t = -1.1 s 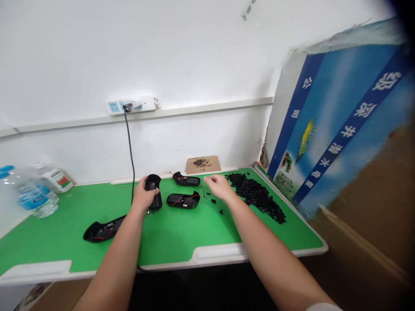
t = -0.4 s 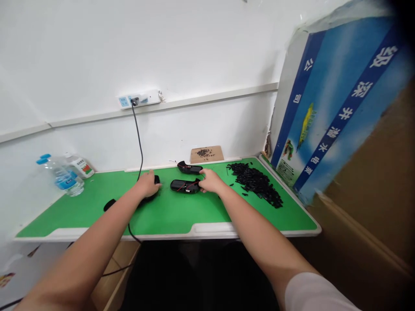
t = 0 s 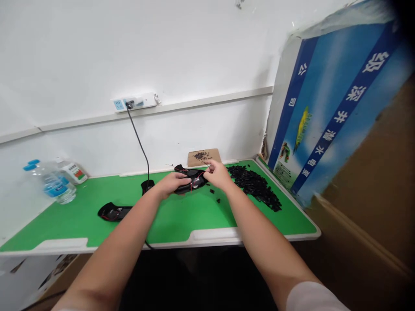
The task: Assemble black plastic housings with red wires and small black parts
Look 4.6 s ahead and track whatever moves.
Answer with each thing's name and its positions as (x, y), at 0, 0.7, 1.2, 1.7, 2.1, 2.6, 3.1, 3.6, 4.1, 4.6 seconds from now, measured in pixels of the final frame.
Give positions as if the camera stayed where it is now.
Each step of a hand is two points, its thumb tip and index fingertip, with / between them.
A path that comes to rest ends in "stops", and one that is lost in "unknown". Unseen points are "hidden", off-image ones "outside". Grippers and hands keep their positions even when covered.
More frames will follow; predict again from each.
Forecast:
black plastic housing with red wires: (190, 181) (200, 187) (197, 187) (197, 185) (196, 185) (196, 187) (196, 187) (197, 189) (196, 186) (189, 181)
left hand: (193, 180)/(192, 180) (206, 186)/(206, 174) (202, 183)/(207, 177) (203, 184)/(206, 174) (204, 182)/(204, 171) (207, 192)/(207, 176) (207, 188)/(207, 177) (207, 184)/(210, 181) (206, 182)/(206, 182) (195, 174)/(197, 175)
right hand: (205, 174)/(202, 163) (203, 169)/(204, 169) (206, 166)/(203, 168) (210, 162)/(207, 167) (205, 166)/(202, 169) (199, 172)/(194, 172) (197, 174)/(192, 174) (190, 181)/(188, 180) (202, 167)/(198, 169) (221, 154)/(214, 166)

